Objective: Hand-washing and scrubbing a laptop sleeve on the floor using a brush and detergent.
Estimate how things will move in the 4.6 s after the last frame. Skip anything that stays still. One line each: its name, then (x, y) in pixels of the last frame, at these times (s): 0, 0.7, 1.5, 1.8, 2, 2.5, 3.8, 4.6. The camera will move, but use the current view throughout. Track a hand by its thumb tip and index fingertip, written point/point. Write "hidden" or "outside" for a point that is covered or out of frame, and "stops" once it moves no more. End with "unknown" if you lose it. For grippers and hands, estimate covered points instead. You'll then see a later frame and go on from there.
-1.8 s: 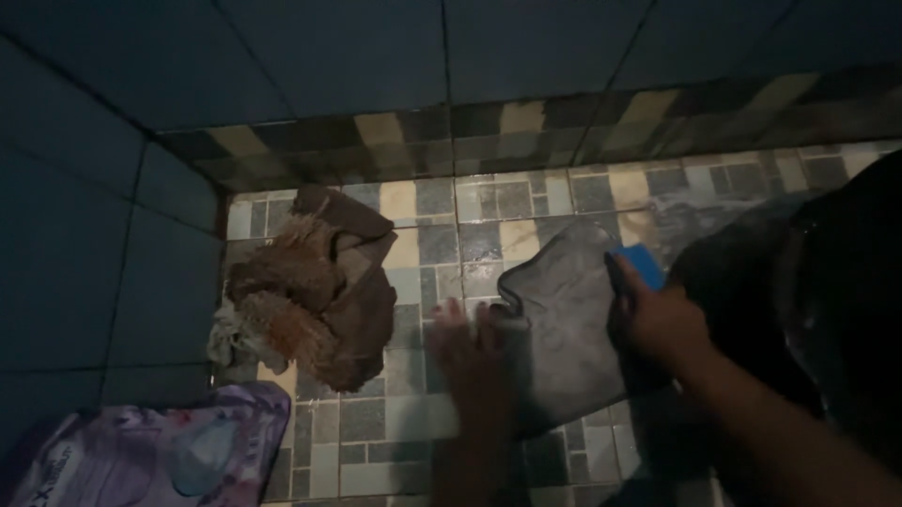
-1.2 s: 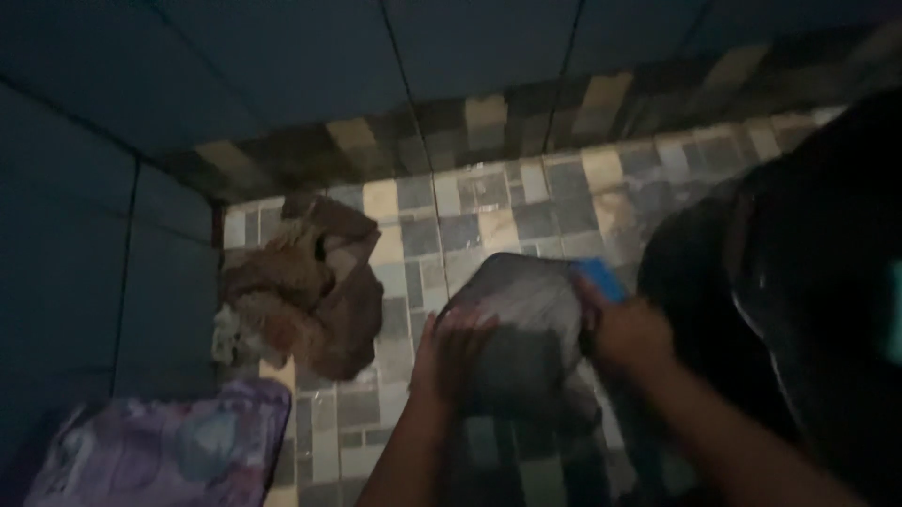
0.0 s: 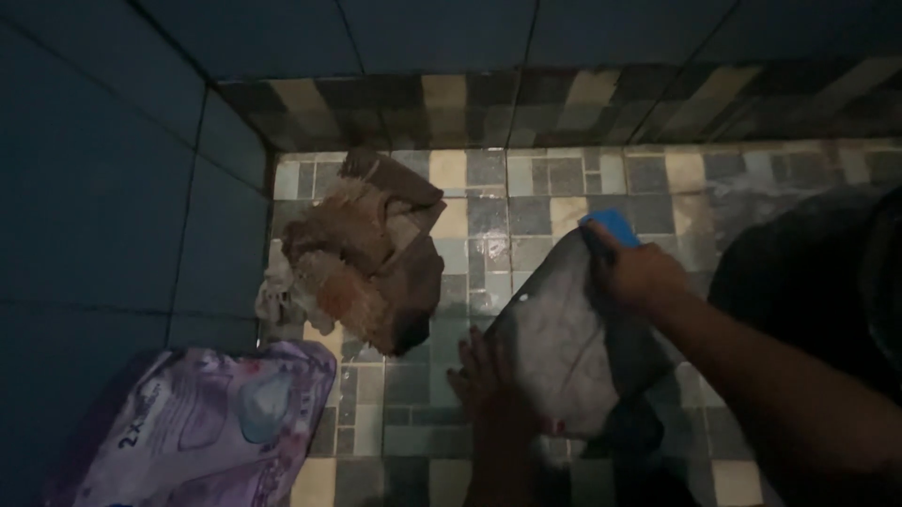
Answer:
grey laptop sleeve: (567, 345) (564, 334) (572, 359) (592, 330) (598, 331) (600, 311) (611, 314) (795, 407)
blue scrub brush: (609, 232) (600, 217) (576, 242) (676, 221) (701, 292) (676, 255) (724, 234) (808, 317)
left hand: (565, 423)/(489, 332) (554, 407)/(481, 321) (540, 387)/(488, 329) (525, 367)/(491, 323) (539, 335)/(518, 302) (573, 335)/(549, 313) (556, 338)/(530, 295) (647, 188)/(641, 176)
right hand: (591, 269)/(590, 230) (576, 257)/(581, 237) (603, 254)/(623, 264) (659, 243)/(672, 237) (676, 314)/(718, 271) (658, 289)/(686, 234) (671, 271)/(670, 228) outside

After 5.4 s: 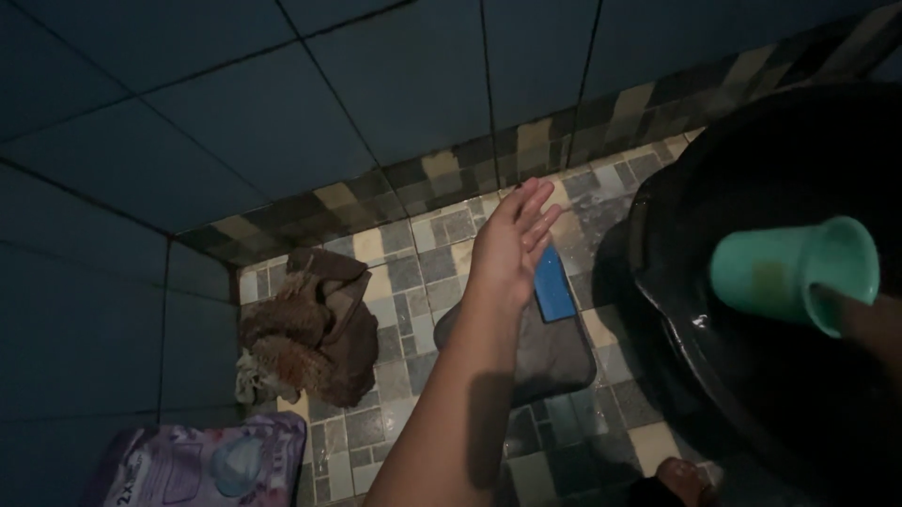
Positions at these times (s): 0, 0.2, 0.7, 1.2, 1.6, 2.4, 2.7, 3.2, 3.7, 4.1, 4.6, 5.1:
green plastic water dipper: (793, 250) (789, 248) (747, 234) (738, 257) (754, 159) (537, 218) (532, 223) (544, 239) (589, 234) (549, 204) (470, 202) (441, 211)
left hand: (519, 192)/(538, 180) (511, 200)/(529, 187) (510, 212)/(527, 200) (498, 223)/(514, 212) (516, 242)/(526, 238) (490, 272)/(502, 268) (487, 296)/(493, 303) (510, 322)/(516, 331) (550, 325)/(553, 336) (517, 294)/(521, 306) (471, 302)/(479, 305) (470, 298)/(473, 308)

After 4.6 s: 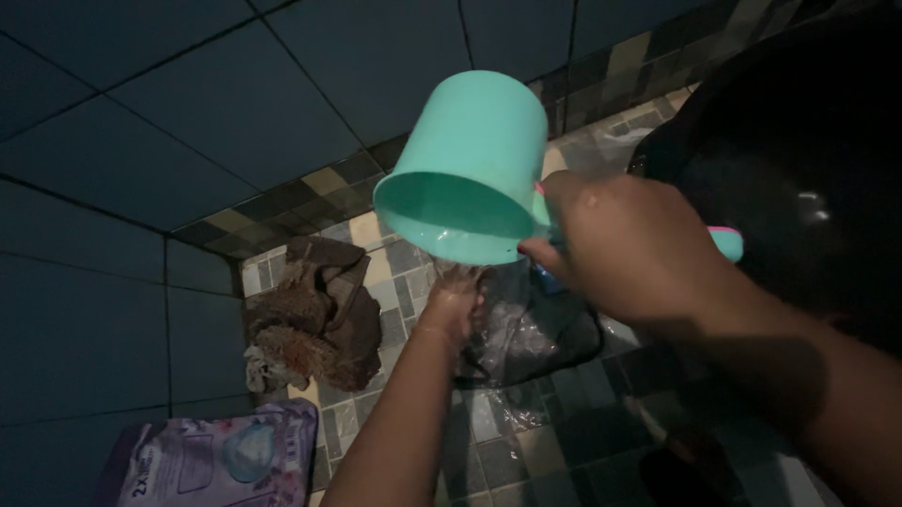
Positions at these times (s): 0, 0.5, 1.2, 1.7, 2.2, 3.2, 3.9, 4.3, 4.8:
grey laptop sleeve: (521, 327) (521, 327) (521, 327) (513, 307) (503, 295) (479, 310) (502, 349) stops
green plastic water dipper: (465, 169) (419, 185) (667, 95) (750, 66) (851, 71) (813, 148) (545, 188) (513, 223) (496, 233)
left hand: (478, 270)/(487, 272) (476, 266)/(480, 277) (470, 326)/(451, 337) (484, 335)/(474, 335) (482, 172)/(474, 163) (486, 364)/(490, 362) (494, 268)/(497, 286) (475, 322)/(473, 334) (488, 332)/(485, 342)
right hand: (533, 260)/(560, 206) (520, 266)/(539, 222) (673, 189)/(697, 180) (721, 168)/(742, 161) (778, 157)/(773, 171) (807, 207)/(816, 225) (599, 258)/(613, 211) (587, 292)/(579, 231) (578, 301)/(566, 237)

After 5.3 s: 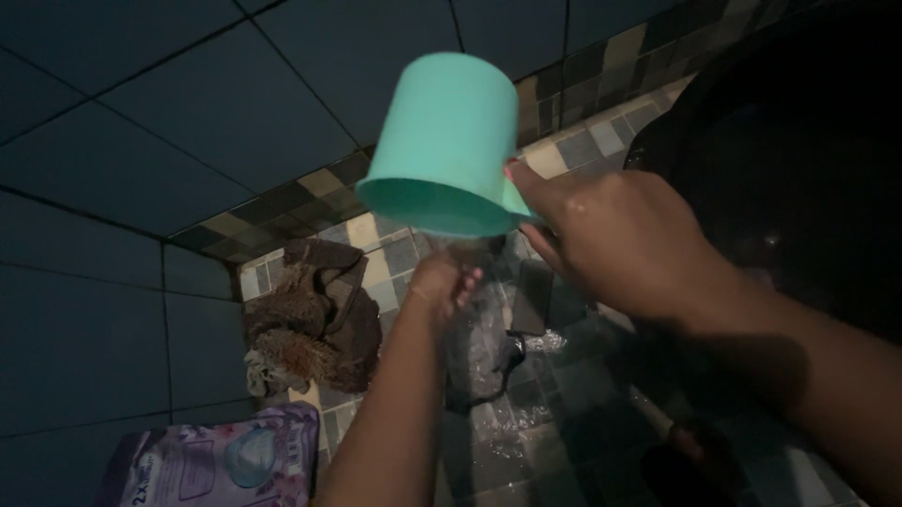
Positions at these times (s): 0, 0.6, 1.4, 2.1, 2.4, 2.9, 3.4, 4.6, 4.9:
grey laptop sleeve: (479, 338) (479, 338) (479, 338) (427, 345) (322, 381) (245, 365) (322, 356) (423, 291) (456, 289)
green plastic water dipper: (444, 146) (470, 113) (748, 189) (805, 270) stops
left hand: (456, 258)/(468, 259) (430, 210)/(446, 232) (474, 387)/(440, 393) (420, 273)/(433, 270) (408, 277)/(378, 234) (325, 284)/(323, 268) (304, 304)/(305, 298) (499, 347)/(458, 315) (520, 344)/(492, 322)
right hand: (532, 239)/(518, 166) (544, 207)/(557, 143) (690, 187)/(684, 181) (502, 305)/(490, 290) (498, 182)/(495, 177) (520, 153)/(509, 154) (486, 236)/(487, 244) (510, 282)/(502, 256) (538, 282)/(526, 253)

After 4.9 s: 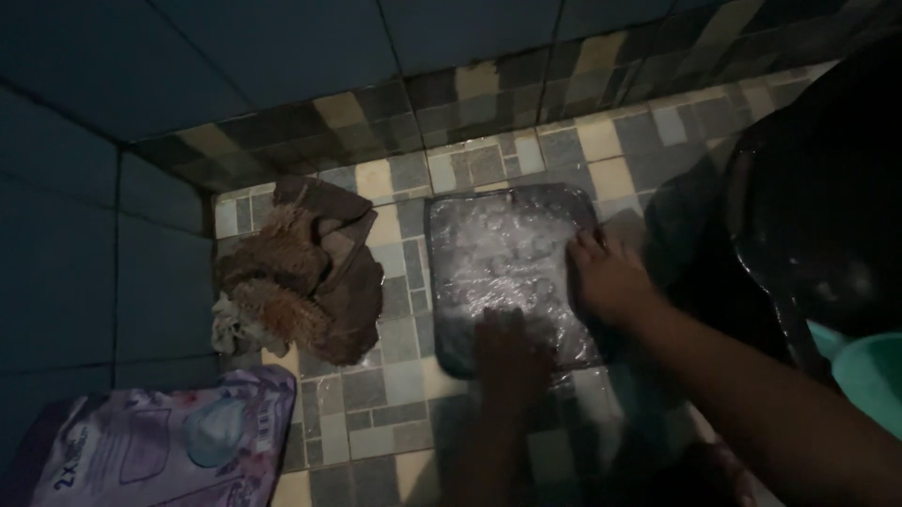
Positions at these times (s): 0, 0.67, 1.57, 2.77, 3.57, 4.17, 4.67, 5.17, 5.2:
grey laptop sleeve: (513, 279) (516, 289) (517, 338) stops
purple detergent bag: (166, 439) (166, 439) (166, 439) (246, 375) (300, 312) (538, 157) (713, 72) (738, 178) (735, 180)
left hand: (549, 348)/(519, 318) (476, 358)/(445, 317) outside/(147, 435) (82, 494)/(45, 477) outside unknown
right hand: (581, 281)/(571, 246) (554, 333)/(564, 282) (428, 390)/(419, 340) (121, 379)/(115, 367) (255, 439)/(268, 291) (678, 215)/(660, 187) outside outside outside

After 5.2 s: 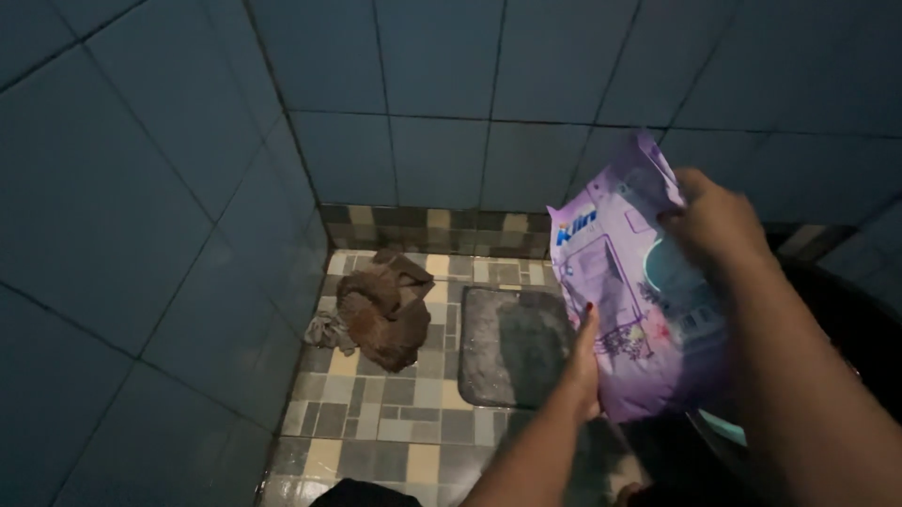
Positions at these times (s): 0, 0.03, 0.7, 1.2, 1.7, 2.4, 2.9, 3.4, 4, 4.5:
purple detergent bag: (641, 282) (639, 283) (631, 309) (632, 312) (645, 312) (654, 306) (614, 285) (629, 283) (636, 299) (647, 269)
left hand: (588, 310)/(629, 319) (589, 311)/(630, 323) (597, 324)/(622, 331) (602, 321)/(615, 331) (621, 324)/(610, 327) (625, 316)/(600, 308) (589, 299)/(569, 290) (602, 292)/(593, 283) (612, 320)/(589, 317) (627, 309)/(557, 289)
right hand: (664, 221)/(676, 178) (664, 223)/(675, 180) (646, 242)/(641, 204) (650, 244)/(646, 206) (663, 246)/(655, 224) (687, 249)/(693, 223) (641, 236)/(651, 210) (666, 234)/(683, 215) (653, 246)/(654, 232) (694, 241)/(703, 238)

